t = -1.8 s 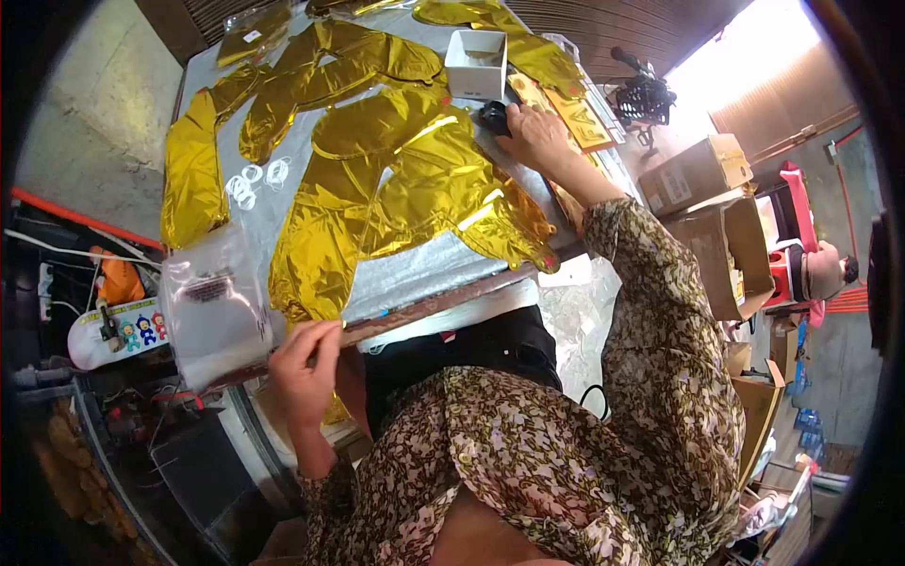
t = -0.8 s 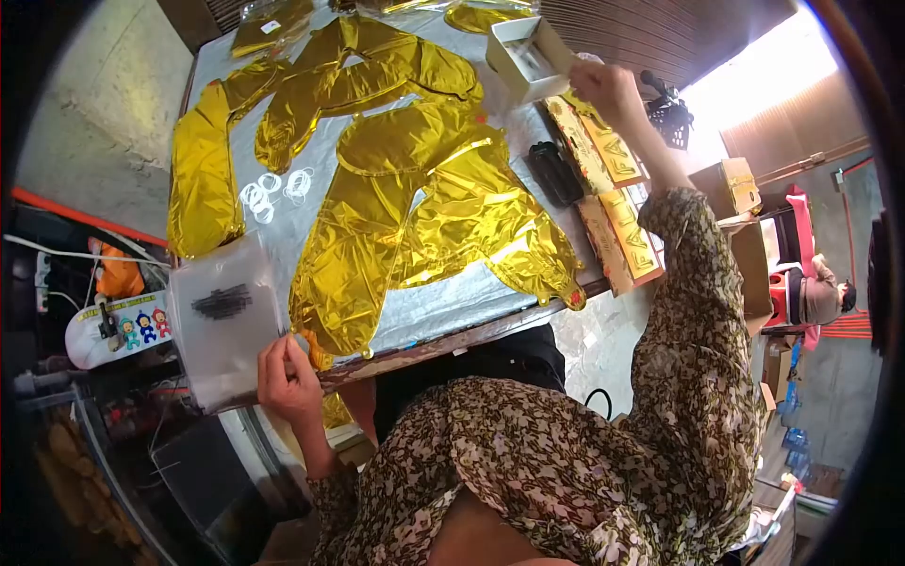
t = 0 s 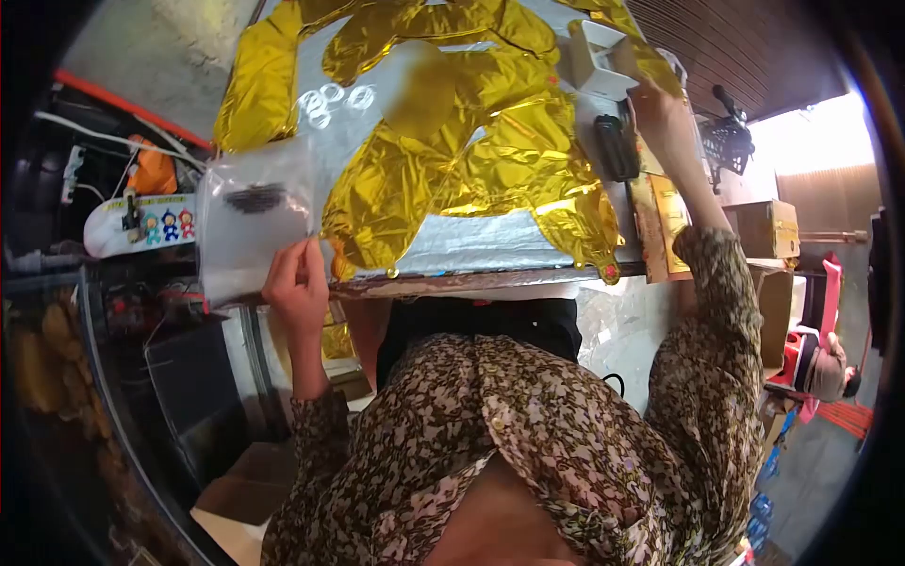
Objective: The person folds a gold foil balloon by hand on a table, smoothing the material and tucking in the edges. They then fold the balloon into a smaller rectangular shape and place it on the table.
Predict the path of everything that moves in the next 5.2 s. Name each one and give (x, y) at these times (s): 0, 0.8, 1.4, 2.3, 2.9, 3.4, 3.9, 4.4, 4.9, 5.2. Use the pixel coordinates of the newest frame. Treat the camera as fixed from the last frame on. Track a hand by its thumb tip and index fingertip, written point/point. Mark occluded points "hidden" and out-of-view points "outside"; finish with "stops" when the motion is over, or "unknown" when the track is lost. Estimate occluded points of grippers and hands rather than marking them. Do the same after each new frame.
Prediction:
gold foil letter A balloon: (467, 156) (467, 156) (467, 156) (467, 155) (446, 159) (462, 162) stops
left hand: (311, 244)/(308, 238) (364, 53)/(359, 40) (372, 69)/(357, 72) (381, 153)/(353, 154) (346, 170)/(331, 152) (363, 171)/(344, 143) (368, 161)/(358, 136) (418, 185)/(414, 147) stops
right hand: (637, 97)/(635, 83) (549, 205)/(554, 161) (549, 205)/(554, 161) unknown

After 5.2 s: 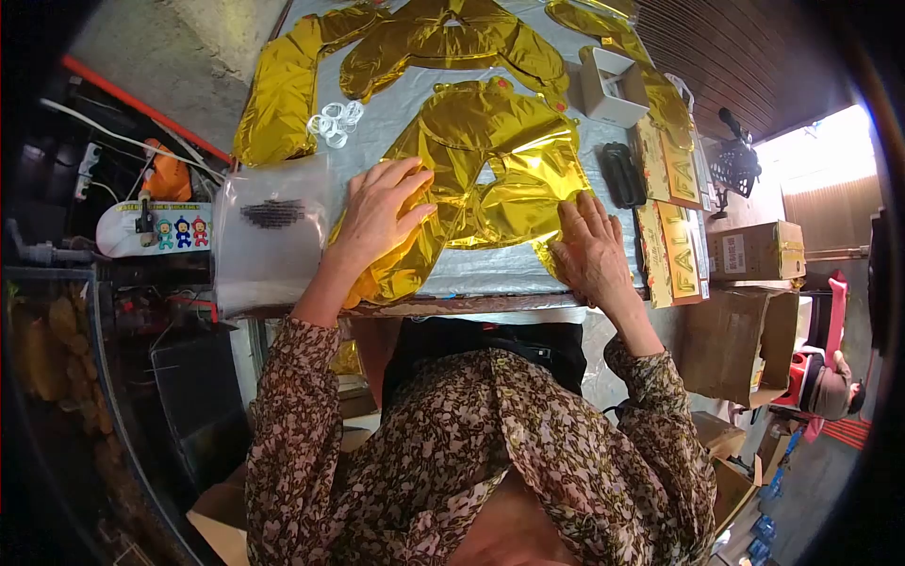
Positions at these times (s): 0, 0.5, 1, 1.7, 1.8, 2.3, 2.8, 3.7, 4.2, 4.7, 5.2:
left hand: (428, 209)/(427, 173) (438, 192)/(436, 159) (470, 145)/(469, 124) (467, 147)/(470, 122) (471, 142)/(472, 118) (533, 79)/(532, 81) (536, 57)/(534, 60) (387, 176)/(387, 158) (314, 224)/(313, 210) (363, 271)/(337, 269) (360, 254)/(344, 255)
right hand: (557, 247)/(568, 203) (556, 246)/(570, 204) (560, 250)/(577, 209) (570, 259)/(586, 221) (580, 254)/(597, 215) (627, 277)/(636, 234) (635, 268)/(643, 231) (594, 281)/(604, 243) (593, 274)/(595, 238) (590, 280)/(594, 248) (589, 284)/(594, 256)

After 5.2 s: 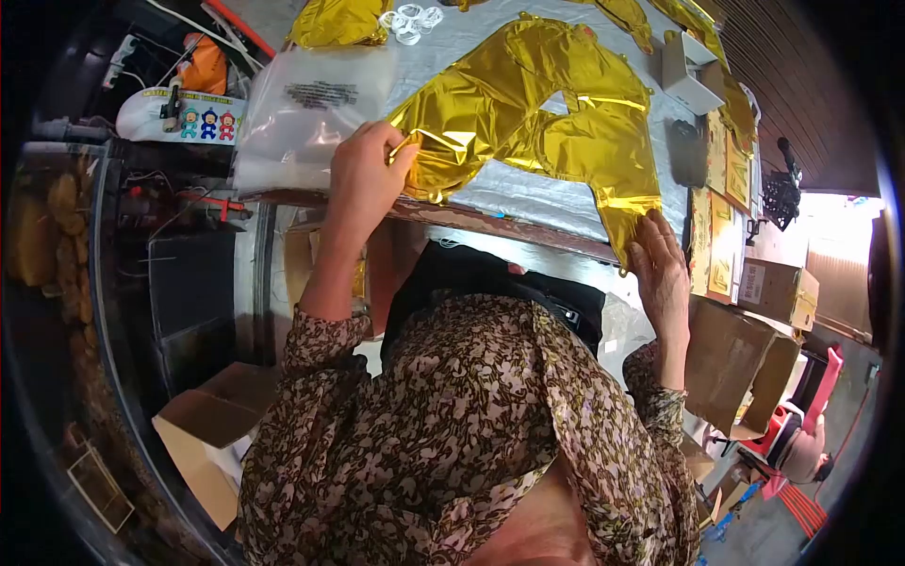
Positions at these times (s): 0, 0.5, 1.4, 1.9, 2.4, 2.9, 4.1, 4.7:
left hand: (413, 148)/(395, 145) (408, 123)/(381, 89) (434, 102)/(416, 93) (436, 105)/(423, 99) (443, 109)/(420, 99) (442, 110)/(420, 98) (595, 74)/(601, 69) (595, 92)/(609, 82)
right hand: (640, 245)/(649, 219) (640, 245)/(649, 218) (636, 247)/(649, 219) (634, 245)/(652, 216) (634, 245)/(653, 216) (631, 239)/(651, 209) (648, 210)/(676, 186) (640, 206)/(667, 199)

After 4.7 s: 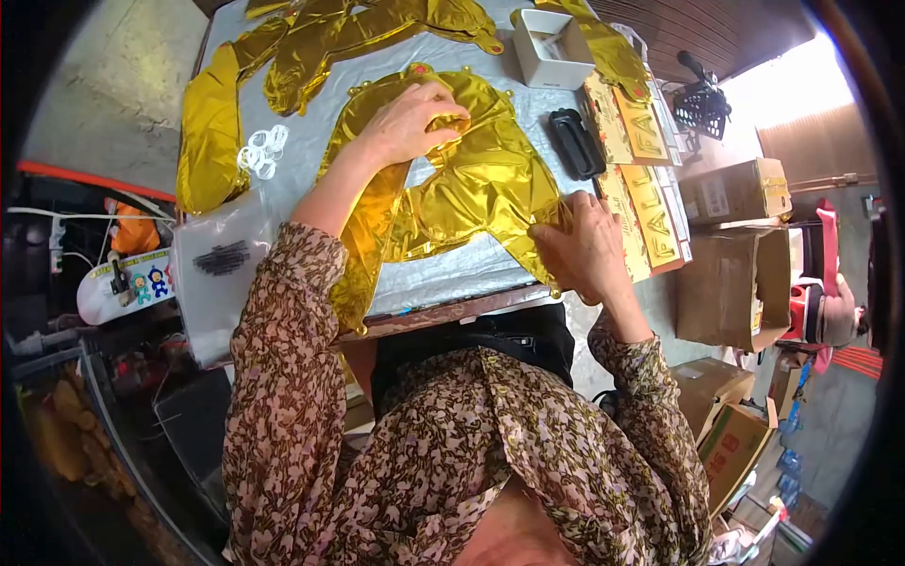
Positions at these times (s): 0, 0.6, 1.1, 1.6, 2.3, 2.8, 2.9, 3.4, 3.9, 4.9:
gold foil letter A balloon: (431, 187) (434, 193) (434, 188) (434, 187) (433, 210) (429, 215) (430, 214) (428, 214) (436, 212) (414, 207)
left hand: (451, 135)/(462, 115) (453, 134)/(462, 112) (453, 135)/(460, 111) (449, 132)/(458, 106) (456, 138)/(461, 101) (460, 160)/(462, 98) (461, 161)/(462, 98) (457, 154)/(459, 101) (462, 160)/(463, 101) (435, 137)/(453, 94)
right hand: (542, 228)/(568, 205) (552, 218)/(572, 206) (513, 243)/(522, 223) (570, 224)/(559, 223) (565, 219)/(570, 212) (547, 217)/(551, 215) (539, 217)/(544, 215) (520, 159)/(507, 172) (497, 148)/(494, 129) (464, 177)/(456, 138)

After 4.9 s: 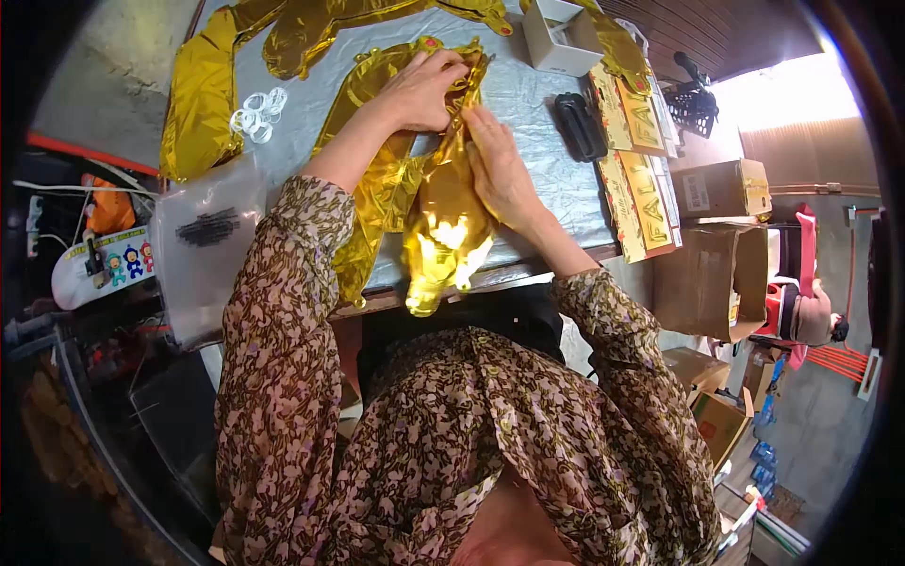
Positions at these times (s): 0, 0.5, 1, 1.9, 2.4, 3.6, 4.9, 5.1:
gold foil letter A balloon: (417, 177) (408, 181) (402, 183) (404, 179) (403, 177) (394, 190) (401, 182) (403, 181)
left hand: (442, 109)/(462, 68) (444, 105)/(462, 71) (446, 98)/(460, 49) (431, 77)/(458, 40) (418, 66)/(434, 43) (420, 88)/(427, 55) (434, 117)/(440, 83) (445, 119)/(447, 82)
right hand: (471, 150)/(467, 110) (477, 149)/(469, 110) (468, 152)/(455, 119) (461, 113)/(456, 78) (459, 115)/(460, 81) (440, 107)/(445, 76) (473, 132)/(472, 98) (472, 132)/(470, 98)

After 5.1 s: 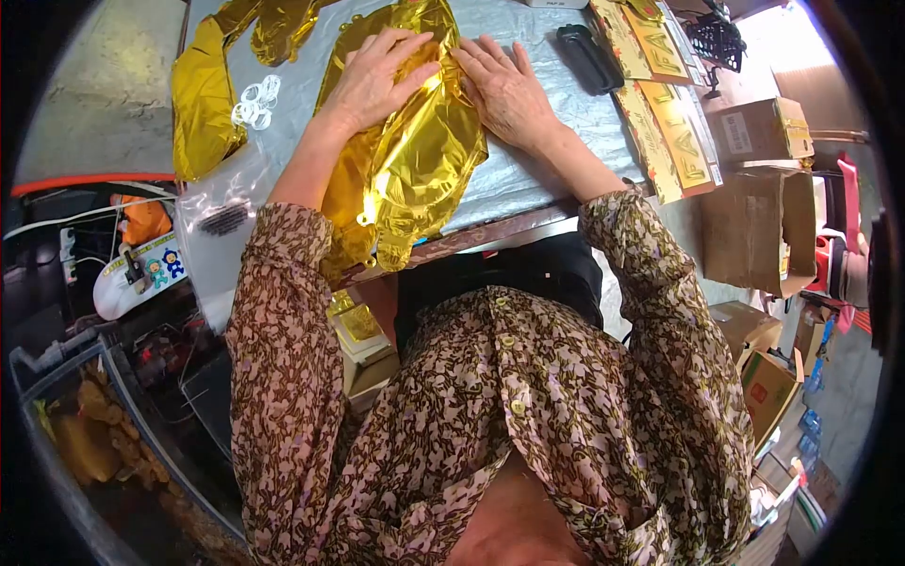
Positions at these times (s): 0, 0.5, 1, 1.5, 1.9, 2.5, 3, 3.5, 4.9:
left hand: (432, 72)/(428, 34) (435, 83)/(445, 43) (434, 84)/(442, 53) (434, 86)/(439, 51) (433, 89)/(437, 51) (433, 87)/(436, 51) (432, 88)/(435, 52) (433, 88)/(430, 47) (432, 122)/(431, 73)
right hand: (467, 80)/(457, 46) (460, 88)/(452, 51) (465, 97)/(446, 64) (450, 31)/(464, 29) (437, 3)/(461, 0) (454, 77)/(485, 69) (477, 164)/(506, 151) (444, 49)/(441, 40) outside

